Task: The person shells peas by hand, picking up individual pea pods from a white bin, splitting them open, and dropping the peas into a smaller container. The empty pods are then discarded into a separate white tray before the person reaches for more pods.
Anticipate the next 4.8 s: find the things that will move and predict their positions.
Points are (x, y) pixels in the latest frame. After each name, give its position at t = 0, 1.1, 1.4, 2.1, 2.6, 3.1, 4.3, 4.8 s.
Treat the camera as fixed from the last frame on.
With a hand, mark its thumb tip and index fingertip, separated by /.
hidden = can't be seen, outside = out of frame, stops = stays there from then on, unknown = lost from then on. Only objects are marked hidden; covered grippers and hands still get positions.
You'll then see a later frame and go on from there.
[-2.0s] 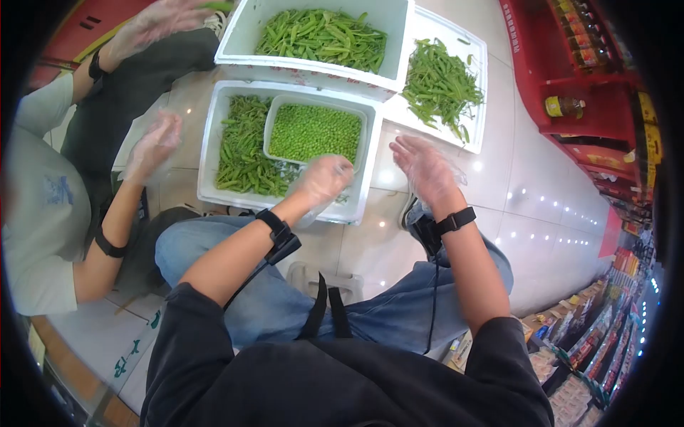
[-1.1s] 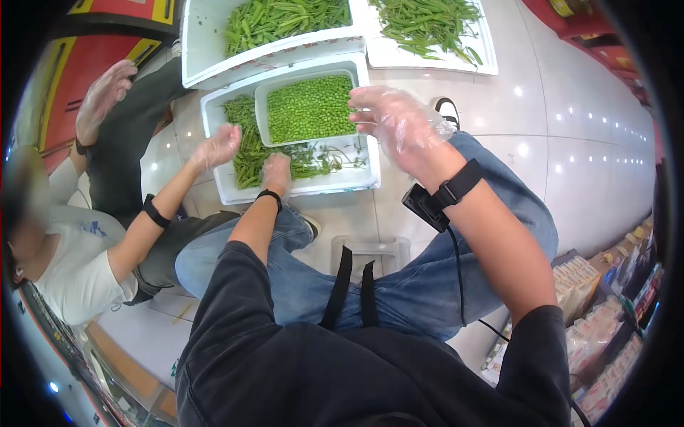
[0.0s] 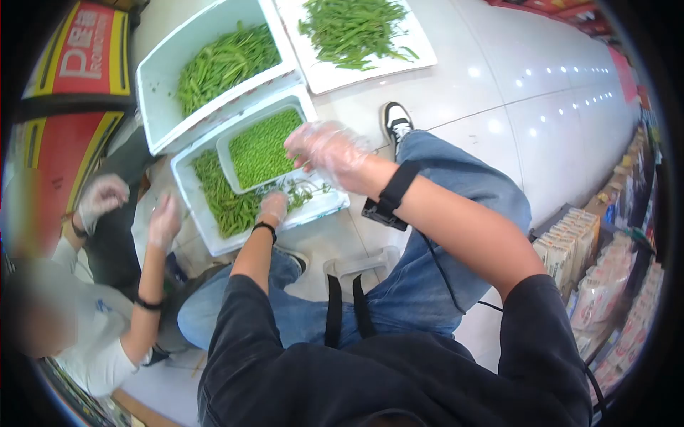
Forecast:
green pea pod: hidden (245, 200) (257, 188) (244, 216) (236, 215) (244, 213) (277, 212) (275, 200)
left hand: (280, 202)/(282, 203) (226, 207)/(235, 204) (246, 209)/(228, 186) (251, 228)/(243, 217) (243, 225)/(242, 208) (256, 224)/(259, 212) (280, 224)/(292, 218) (282, 211)/(281, 211)
right hand: (285, 144)/(287, 148) (260, 208)/(255, 188) (266, 192)/(270, 184) (243, 212)/(247, 209) (240, 215)/(235, 206) (247, 220)/(247, 211) (277, 213)/(277, 209) (278, 199)/(273, 189)

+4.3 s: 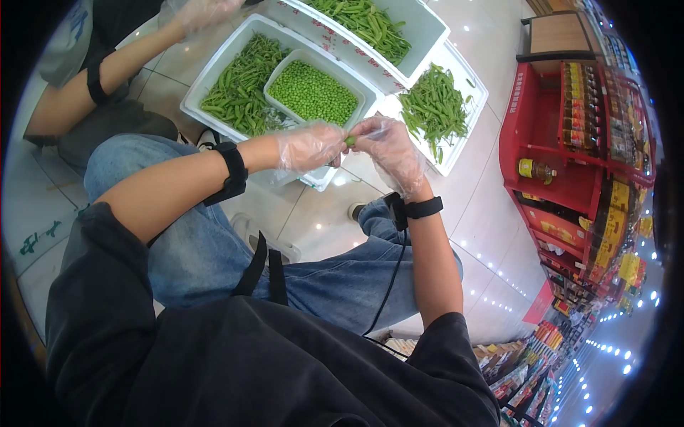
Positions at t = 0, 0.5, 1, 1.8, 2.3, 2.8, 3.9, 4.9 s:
left hand: (345, 148)/(343, 154) (347, 143)/(339, 141) (346, 149)/(342, 151) (345, 144)/(336, 142) (349, 147)/(342, 150) (349, 145)/(349, 138) (349, 137)/(347, 135) (346, 131)/(348, 135)
right hand: (353, 140)/(352, 138) (365, 135)/(364, 126) (358, 141)/(358, 128) (356, 136)/(349, 139) (360, 139)/(354, 146) (358, 140)/(354, 148) (348, 152)/(351, 141) (356, 137)/(353, 126)

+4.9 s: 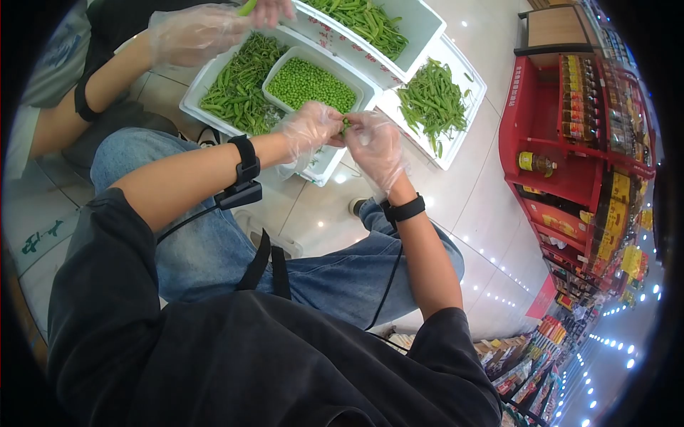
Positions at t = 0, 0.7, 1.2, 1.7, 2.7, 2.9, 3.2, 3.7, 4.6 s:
green pea pod: (345, 126) (345, 124) (331, 125) (326, 125) (333, 116) (333, 118) (334, 111) (330, 113) hidden
left hand: (345, 125)/(347, 129) (345, 120)/(349, 123) (328, 123)/(330, 125) (324, 121)/(322, 125) (331, 124)/(337, 124) (331, 122)/(336, 124) (332, 121)/(336, 123) (330, 116)/(334, 122) (342, 101)/(344, 110)
right hand: (354, 130)/(352, 120) (352, 122)/(354, 116) (368, 97)/(367, 93) (335, 119)/(342, 113) (344, 122)/(342, 107) (343, 126)/(340, 120) (339, 125)/(340, 122) (370, 100)/(371, 97) (439, 98)/(428, 96)

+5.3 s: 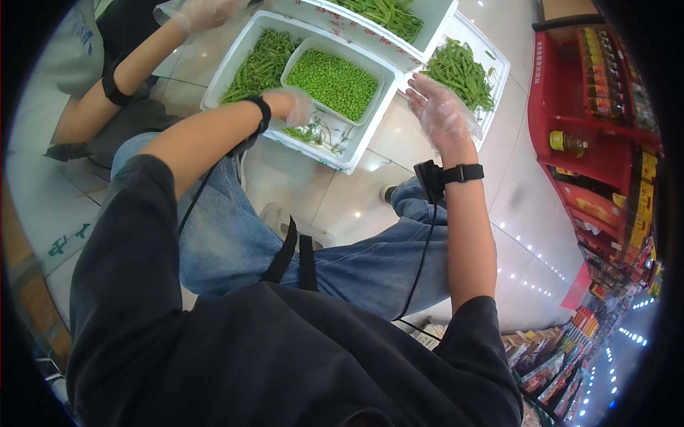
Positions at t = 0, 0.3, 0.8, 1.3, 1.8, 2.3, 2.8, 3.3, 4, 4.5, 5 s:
green pea pod: hidden hidden hidden hidden hidden (358, 82) (365, 76) (361, 87) (362, 91) (377, 84) (371, 82)
left hand: (302, 122)/(295, 119) (302, 96)/(296, 96) (296, 123)/(293, 121) (296, 127)/(300, 123) (313, 115)/(309, 110) (349, 62)/(346, 67) (364, 65)/(360, 61) (364, 71)/(362, 67) (365, 76)/(363, 68) (376, 89)/(373, 79) (369, 91)/(364, 81)
right hand: (421, 78)/(415, 78) (430, 79)/(422, 77) (421, 74)/(412, 75) (415, 72)/(404, 75) (405, 76)/(394, 78) (363, 99)/(354, 103) (371, 100)/(377, 100) (360, 110)/(367, 109) (357, 112)/(366, 108) (367, 99)/(382, 100) (379, 92)/(381, 89)

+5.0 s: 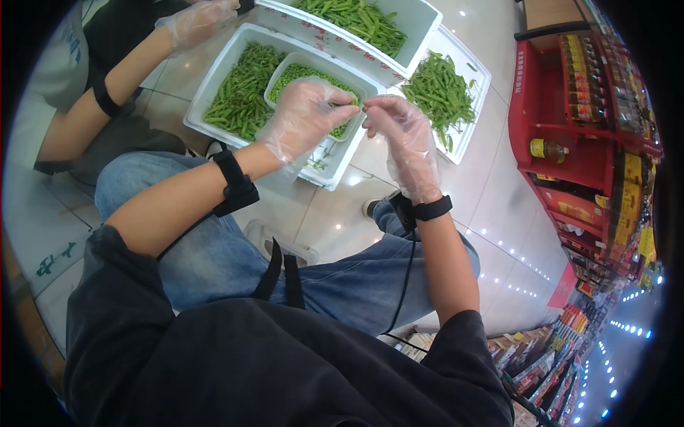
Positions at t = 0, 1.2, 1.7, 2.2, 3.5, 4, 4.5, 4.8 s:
green pea pod: (356, 104) (352, 118) (349, 127) (351, 129) (347, 123) (348, 118) (348, 131) (349, 124)
left hand: (353, 113)/(349, 102) (337, 130)/(332, 126) (335, 136)/(337, 132) (342, 137)/(339, 136) (349, 120)/(351, 132) (345, 122)/(349, 135) (345, 121)/(345, 137) (346, 115)/(342, 134)
right hand: (364, 114)/(365, 110) (364, 116)/(361, 119) (358, 129)/(357, 122) (349, 133)/(353, 126) (355, 135)/(355, 112) (351, 128)/(355, 114) (351, 123)/(356, 114) (360, 112)/(358, 108)

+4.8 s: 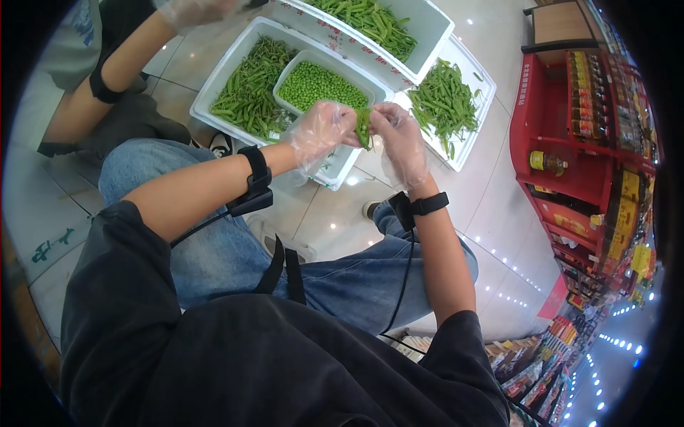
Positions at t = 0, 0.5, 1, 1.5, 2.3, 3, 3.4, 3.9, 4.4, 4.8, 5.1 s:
green pea pod: (362, 126) (345, 126) (346, 125) (348, 118) (347, 117) (348, 118) (348, 121) (351, 116) (346, 114) (348, 116) (357, 113)
left hand: (360, 117)/(354, 136) (342, 118)/(339, 134) (342, 117)/(335, 132) (344, 116)/(341, 133) (342, 123)/(341, 132) (344, 124)/(345, 129) (343, 123)/(346, 126) (344, 120)/(350, 120) (340, 120)/(347, 123) (344, 124)/(352, 122) (354, 133)/(360, 128)
right hand: (374, 115)/(371, 111) (383, 99)/(382, 94) (355, 127)/(353, 117) (351, 133)/(352, 128) (351, 129)/(351, 129) (357, 126)/(353, 118) (354, 133)/(354, 126) (358, 125)/(358, 124) (381, 106)/(382, 102) (352, 126)/(356, 121) (360, 123)/(367, 117)

